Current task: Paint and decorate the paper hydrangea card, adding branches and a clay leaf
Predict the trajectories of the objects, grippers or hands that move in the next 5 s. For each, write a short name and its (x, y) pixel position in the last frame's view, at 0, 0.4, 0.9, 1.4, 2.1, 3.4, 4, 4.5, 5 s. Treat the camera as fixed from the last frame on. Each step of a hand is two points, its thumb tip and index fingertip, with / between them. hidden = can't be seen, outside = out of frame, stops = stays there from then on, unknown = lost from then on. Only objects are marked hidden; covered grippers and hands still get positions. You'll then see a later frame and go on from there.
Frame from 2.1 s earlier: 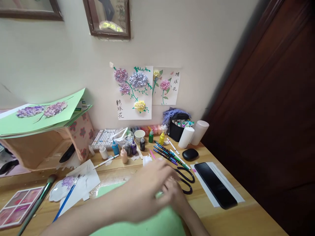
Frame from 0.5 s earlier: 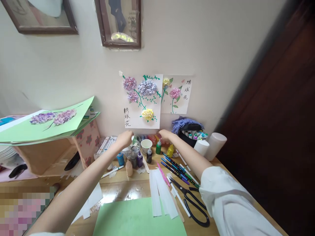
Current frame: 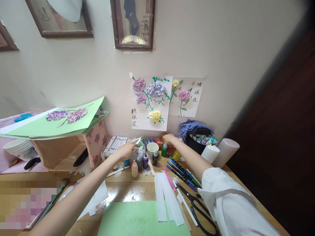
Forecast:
clear pack of multicolored clay: (161, 138) (160, 136) (159, 137) (160, 139) (167, 139) (167, 137) (174, 137) (181, 138) (206, 142)
green clay packet: hidden hidden hidden hidden hidden hidden hidden (158, 139) (169, 137)

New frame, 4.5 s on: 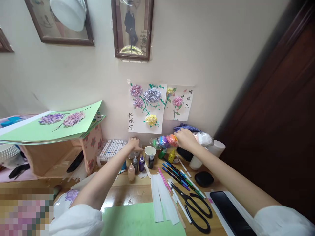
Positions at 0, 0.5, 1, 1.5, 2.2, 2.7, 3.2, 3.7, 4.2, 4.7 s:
clear pack of multicolored clay: (176, 140) (197, 143) (185, 224) outside outside outside outside (153, 235) (150, 224) (151, 232)
black clay packet: hidden hidden (147, 221) outside outside (121, 235) (122, 229) (123, 225) (127, 224) (120, 232)
green clay packet: (154, 142) (165, 140) outside outside outside outside outside (109, 233) (114, 234) outside
green paint bottle: (162, 153) (162, 153) (162, 153) (167, 166) (160, 161) stops
left hand: (140, 146)/(139, 142) (146, 144)/(146, 138) outside/(146, 230) outside outside outside outside outside/(113, 209) outside/(116, 215) (113, 203)/(118, 211)
right hand: (177, 141)/(177, 138) (198, 145)/(196, 136) (187, 217)/(178, 200) (170, 169)/(172, 164) (160, 157)/(161, 152) outside outside (125, 222)/(125, 232) (129, 189)/(133, 197) (124, 223)/(122, 222)

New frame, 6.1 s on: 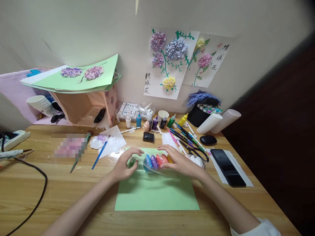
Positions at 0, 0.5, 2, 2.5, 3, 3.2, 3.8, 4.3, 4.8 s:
clear pack of multicolored clay: (163, 161) (163, 162) (164, 156) (160, 158) (156, 160) (155, 160) (155, 158) (159, 157) (156, 158)
black clay packet: (149, 137) (149, 137) (149, 137) (148, 137) (151, 135) (156, 129) (150, 147) (131, 160) (129, 159)
green clay packet: (133, 162) (132, 165) hidden hidden (132, 166) (131, 164) (131, 165) (128, 165) (127, 164)
left hand: (137, 160)/(141, 158) (127, 168)/(135, 172) (128, 159)/(143, 159) (132, 176)/(143, 168) (132, 149)/(142, 156) (131, 145)/(140, 153) (131, 145)/(138, 153) (131, 140)/(137, 146) (128, 140)/(135, 147)
right hand: (161, 165)/(158, 151) (160, 172)/(156, 155) (168, 165)/(164, 151) (150, 138)/(151, 137) (149, 141)/(153, 133) (157, 140)/(158, 138) (150, 147)/(154, 142) (135, 163)/(134, 163) (127, 160)/(130, 159)

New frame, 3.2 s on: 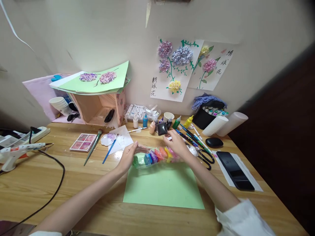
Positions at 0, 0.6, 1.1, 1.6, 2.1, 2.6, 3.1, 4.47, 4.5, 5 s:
clear pack of multicolored clay: (161, 155) (161, 154) (165, 153) (162, 154) (162, 154) (164, 154) (165, 153) (160, 155) (160, 155) (186, 141)
black clay packet: (162, 128) (155, 146) (139, 155) (137, 155) (141, 155) (138, 156) hidden (138, 155) (139, 156) (156, 136)
green clay packet: (138, 160) (138, 160) (135, 161) (135, 160) (135, 159) (137, 155) (138, 152) (144, 136) stops
left hand: (139, 141)/(147, 149) (140, 141)/(145, 149) (139, 137)/(144, 143) stops
right hand: (162, 138)/(164, 137) (156, 145)/(159, 141) (142, 158)/(142, 158) (135, 155)/(137, 155) (138, 155)/(137, 157) (136, 158)/(136, 154) (137, 159)/(137, 160) (164, 169)/(160, 148) (164, 167)/(160, 148) (196, 145)/(186, 133)

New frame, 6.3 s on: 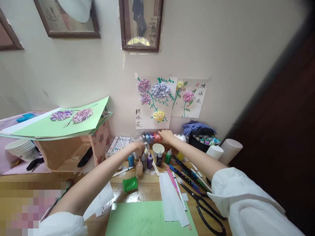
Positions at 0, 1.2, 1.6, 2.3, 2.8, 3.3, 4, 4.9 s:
green clay packet: (130, 185) (130, 185) (130, 185) (130, 185) (130, 185) (130, 185) (138, 184) (185, 205)
black smartphone: hidden (248, 213) (255, 224) (254, 223) (255, 224) (263, 229) stops
left hand: (145, 156)/(145, 154) (166, 221)/(173, 221) outside outside outside outside (139, 192)/(136, 185) (177, 197)/(175, 203)
right hand: (160, 139)/(159, 134) (247, 224)/(259, 212) (258, 219)/(264, 219) outside (267, 219)/outside (248, 226)/(239, 228) (164, 215)/(161, 211) (186, 203)/(184, 198)

